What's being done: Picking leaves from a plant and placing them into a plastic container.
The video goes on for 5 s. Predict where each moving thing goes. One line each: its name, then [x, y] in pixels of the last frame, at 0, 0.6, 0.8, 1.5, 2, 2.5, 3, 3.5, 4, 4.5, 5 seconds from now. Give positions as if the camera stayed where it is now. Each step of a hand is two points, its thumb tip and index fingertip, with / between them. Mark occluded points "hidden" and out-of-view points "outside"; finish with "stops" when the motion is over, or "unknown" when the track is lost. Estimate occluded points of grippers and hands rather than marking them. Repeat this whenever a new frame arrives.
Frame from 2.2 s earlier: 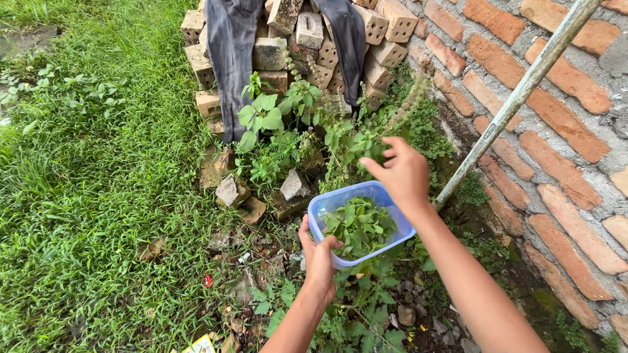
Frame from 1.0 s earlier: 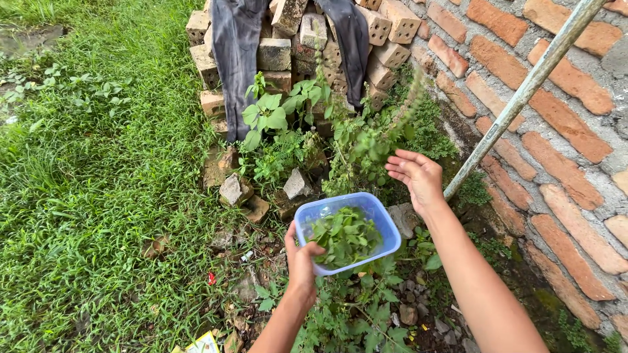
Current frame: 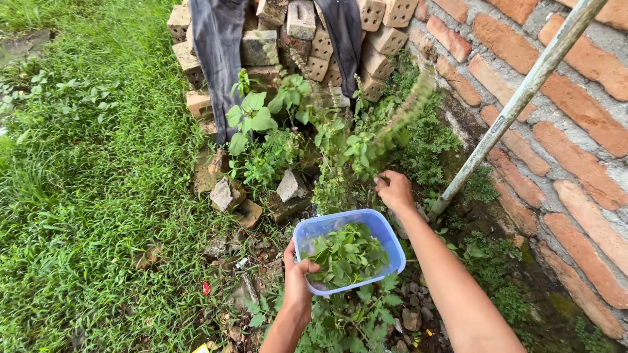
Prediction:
blue plastic container: [348, 251] [348, 248] [336, 245] [339, 239] [332, 239] [333, 240] [339, 240] [318, 244] [285, 231] [292, 236] [295, 239]
left hand: [314, 269]/[301, 236] [316, 268]/[299, 233] [305, 266]/[289, 231] [307, 261]/[289, 228] [299, 261]/[282, 229] [298, 264]/[282, 229] [304, 263]/[289, 230] [281, 263]/[268, 229] [247, 262]/[230, 226] [253, 265]/[238, 228] [254, 270]/[242, 231]
right hand: [379, 181]/[380, 175] [382, 183]/[374, 182] [384, 187]/[377, 192] [375, 214]/[363, 210] [383, 153]/[386, 146] [377, 162]/[381, 159] [384, 175]/[391, 158] [391, 165]/[393, 156] [339, 150]/[333, 128] [358, 142]/[359, 139] [355, 186]/[355, 189]

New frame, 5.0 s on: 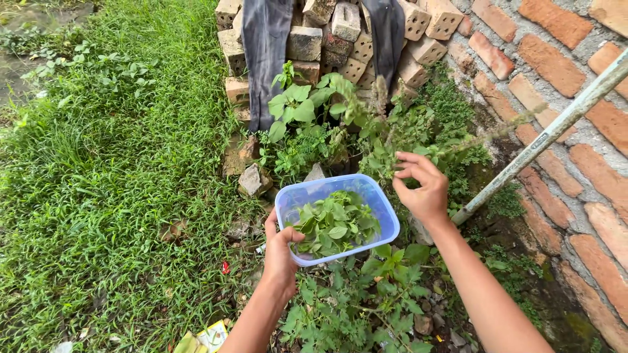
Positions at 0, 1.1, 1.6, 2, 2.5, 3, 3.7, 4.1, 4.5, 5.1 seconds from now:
blue plastic container: [337, 219] [337, 222] [337, 221] [339, 214] [341, 216] [346, 217] [327, 223] [330, 231] [339, 235] [343, 238]
small green leaf: hidden hidden hidden hidden hidden hidden [363, 169] [350, 194] [364, 203] hidden
left hand: [298, 240]/[285, 206] [299, 247]/[284, 203] [302, 245]/[287, 204] [306, 237]/[283, 207] [307, 237]/[284, 207] [310, 242]/[293, 202] [290, 246]/[273, 209] [289, 260]/[276, 211] [293, 265]/[282, 213] [292, 268]/[284, 210]
right hand: [396, 178]/[397, 180] [405, 161]/[405, 153] [394, 164]/[392, 163] [379, 141]/[363, 133] [406, 150]/[408, 138] [412, 139]/[410, 138] [367, 180]/[364, 174] [370, 199]/[366, 190] [380, 208]/[373, 203] [384, 206]/[375, 207]

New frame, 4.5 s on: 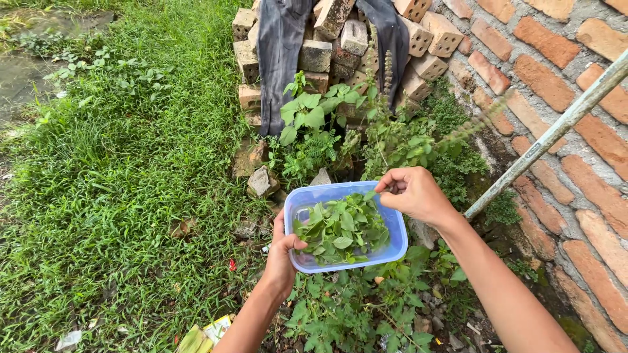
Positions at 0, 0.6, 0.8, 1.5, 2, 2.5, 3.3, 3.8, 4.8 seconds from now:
blue plastic container: [345, 226] [349, 228] [348, 228] [308, 201] [288, 206] [303, 203] [352, 216] [341, 215] [392, 205]
left hand: [303, 249]/[293, 204] [302, 251]/[295, 201] [299, 251]/[295, 201] [278, 232]/[260, 197] [261, 235]/[239, 200] [271, 232]/[252, 196] [309, 239]/[302, 197] [300, 240]/[289, 199] [362, 212]/[332, 182]
right hand: [384, 201]/[378, 197] [388, 197]/[379, 198] [398, 184]/[387, 178] [370, 120]/[368, 114] [370, 126]/[364, 97] [389, 109]/[384, 100] [424, 134]/[402, 137] [458, 103]/[465, 111] [453, 176]/[470, 170]

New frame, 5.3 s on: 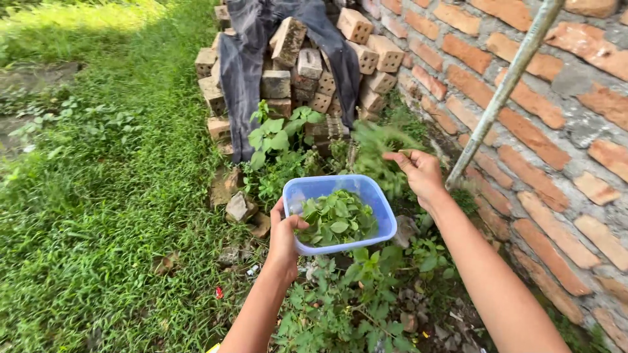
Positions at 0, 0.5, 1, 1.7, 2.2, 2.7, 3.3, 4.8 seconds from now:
blue plastic container: [339, 214] [318, 210] [265, 231] [262, 235] [302, 248] [306, 257] [324, 257] [354, 259]
left hand: [304, 226]/[285, 200] [286, 229]/[266, 205] [227, 261]/[212, 227] [222, 265]/[208, 231] [263, 272]/[252, 236] [268, 279]/[258, 244] [287, 276]/[277, 242] [315, 274]/[307, 238]
right hand: [395, 153]/[392, 156] [347, 199]/[343, 201] [340, 138]/[332, 133] [354, 138]/[358, 131] [420, 154]/[421, 157] [419, 180]/[434, 182] [422, 177]/[427, 176] [424, 180]/[425, 181]

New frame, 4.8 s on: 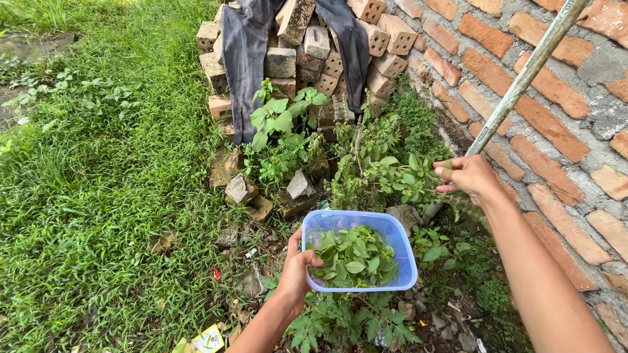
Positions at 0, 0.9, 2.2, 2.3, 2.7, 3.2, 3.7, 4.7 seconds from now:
blue plastic container: [358, 251] [325, 247] [179, 304] [179, 302] [223, 257] [253, 265] [248, 273] [243, 273]
left hand: [317, 264]/[310, 227] [285, 269]/[276, 230] outside/[114, 330] outside/[115, 325] [195, 294]/[165, 273] [221, 302]/[199, 277] [220, 311]/[199, 287] [215, 310]/[195, 284]
right hand: [437, 172]/[437, 172] [428, 144]/[419, 140] [321, 175]/[314, 173] [320, 183]/[315, 180] [314, 179]/[310, 178] [280, 170]/[261, 151] [289, 183]/[287, 179] [292, 199]/[291, 199]

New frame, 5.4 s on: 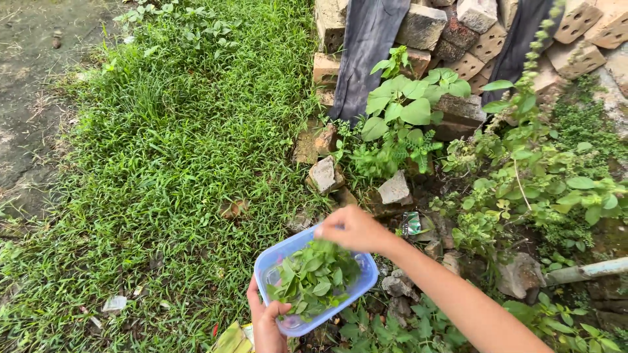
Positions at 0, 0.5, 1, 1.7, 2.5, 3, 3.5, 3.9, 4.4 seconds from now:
blue plastic container: [316, 278] [298, 275] [285, 284] [295, 288] [303, 286] [346, 303] [363, 322] [377, 325] [379, 327]
left hand: [285, 313]/[260, 272] [266, 316]/[241, 273] [248, 329]/[226, 280] [257, 330]/[236, 281] [264, 328]/[244, 279] [295, 350]/[275, 282] outside/[287, 289] outside/[295, 290] outside/[301, 289]
right hand: [323, 224]/[322, 227] [379, 181]/[367, 161] [383, 187]/[377, 183] [391, 191]/[389, 190] [376, 196]/[375, 199] [412, 313]/[392, 320] [422, 324]/[397, 302] outside/[343, 305] outside/[373, 328]

